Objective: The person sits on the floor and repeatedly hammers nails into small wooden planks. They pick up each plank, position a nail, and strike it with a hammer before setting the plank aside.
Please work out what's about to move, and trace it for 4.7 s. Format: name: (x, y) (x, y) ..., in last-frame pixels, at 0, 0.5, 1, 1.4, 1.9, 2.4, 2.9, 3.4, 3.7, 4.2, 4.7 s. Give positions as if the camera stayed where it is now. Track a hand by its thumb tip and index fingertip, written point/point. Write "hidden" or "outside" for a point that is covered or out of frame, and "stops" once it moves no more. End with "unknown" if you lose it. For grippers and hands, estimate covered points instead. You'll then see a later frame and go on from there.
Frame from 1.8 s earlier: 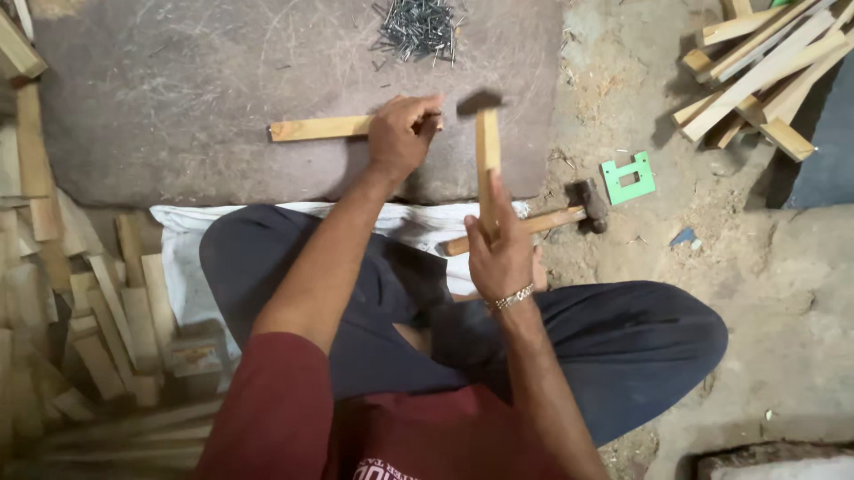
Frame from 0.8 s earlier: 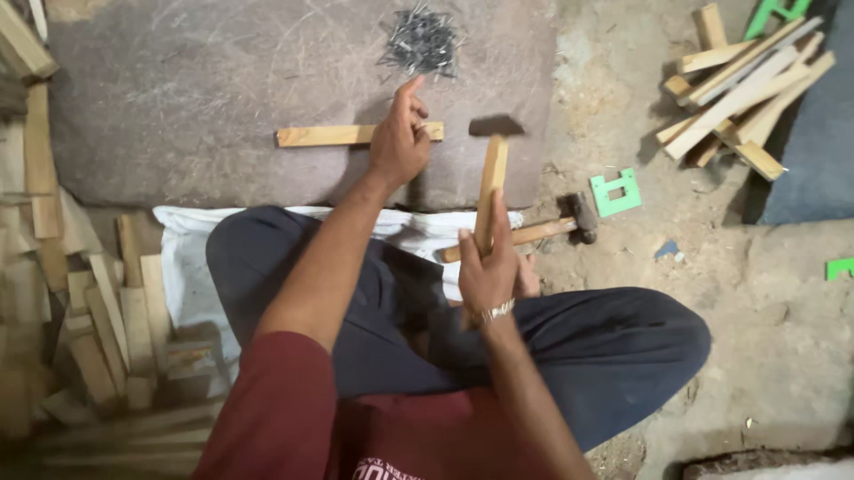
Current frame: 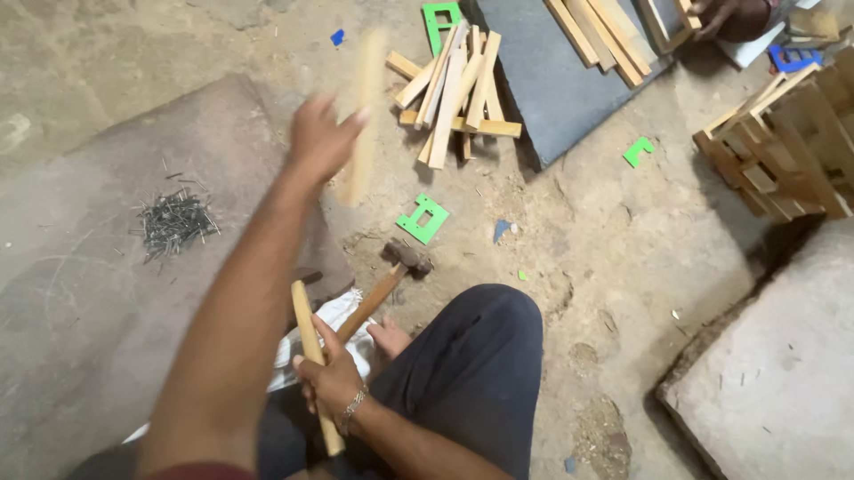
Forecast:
hammer with light wooden handle: (314, 353) (335, 326) (300, 336) (321, 340) (316, 340) (326, 340) (318, 349) (321, 351) (320, 350) (327, 333) (329, 345)
pale wooden plank: (364, 117) (462, 103) stops
left hand: (359, 128)/(339, 120) (364, 300)/(355, 290) (363, 315)/(340, 297) (350, 339)/(347, 299) (269, 413)/(264, 386) outside outside outside outside outside outside
right hand: (295, 362)/(314, 317) (325, 336)/(328, 322) (287, 358)/(307, 309) (307, 352)/(325, 306) (307, 368)/(313, 321) (317, 355)/(333, 312) (302, 368)/(316, 320) (307, 367)/(322, 321) (304, 364)/(320, 318) (324, 347)/(326, 324) (313, 357)/(327, 312)

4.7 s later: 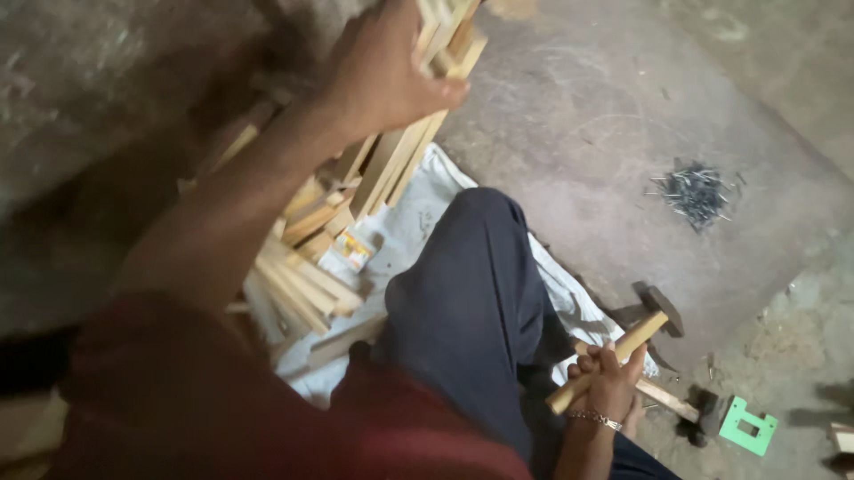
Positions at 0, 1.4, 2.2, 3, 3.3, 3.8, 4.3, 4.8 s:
hammer with light wooden handle: (618, 352) (624, 339) (632, 356) (642, 354) (641, 359) (641, 356) (653, 331) (646, 367)
orange-grained wooden plank: hidden hidden (607, 182) (616, 203) (605, 210) (605, 210) (605, 210) (594, 207)
bunch of wooden planks: (411, 113) (362, 233) hidden hidden hidden hidden hidden hidden
small metal nail: hidden hidden hidden hidden hidden (663, 180) (633, 240) (666, 245)
left hand: (453, 83)/outside (336, 129)/(331, 108) (579, 125)/(576, 86) (628, 227)/(645, 213) (654, 197)/(653, 193) (656, 185)/(653, 182) (633, 244)/(638, 240) (668, 242)/(676, 238)
right hand: (609, 343)/(645, 340) (614, 335)/(647, 327) (623, 352)/(657, 353) (633, 349)/(667, 355) (633, 348)/(669, 354) (623, 346)/(669, 353) (623, 331)/(674, 323) (643, 388)/(634, 367)

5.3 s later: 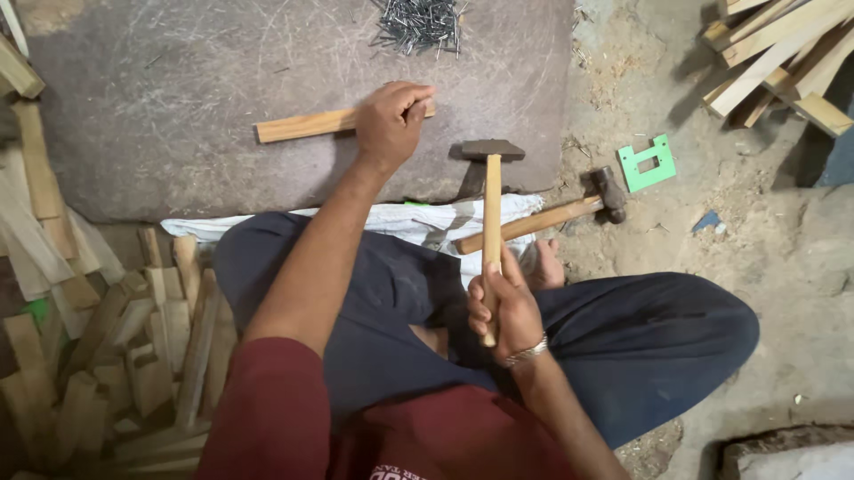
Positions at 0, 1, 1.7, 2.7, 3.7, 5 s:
hammer with light wooden handle: (492, 233) (489, 160) (487, 214) (497, 204) (492, 191) (479, 221)
orange-grained wooden plank: (346, 120) (341, 119) (372, 122) (373, 122) (373, 122) (341, 145)
left hand: (423, 103)/(428, 92) (407, 109)/(390, 46) (429, 85)/(416, 51) (364, 68)/(359, 67) (359, 39)/(360, 35) (418, 121)/(418, 111)
right hand: (490, 267)/(490, 242) (471, 227)/(509, 191) (479, 233)/(503, 209) (477, 241)/(496, 211) (471, 235)/(498, 202) (461, 261)/(483, 223)

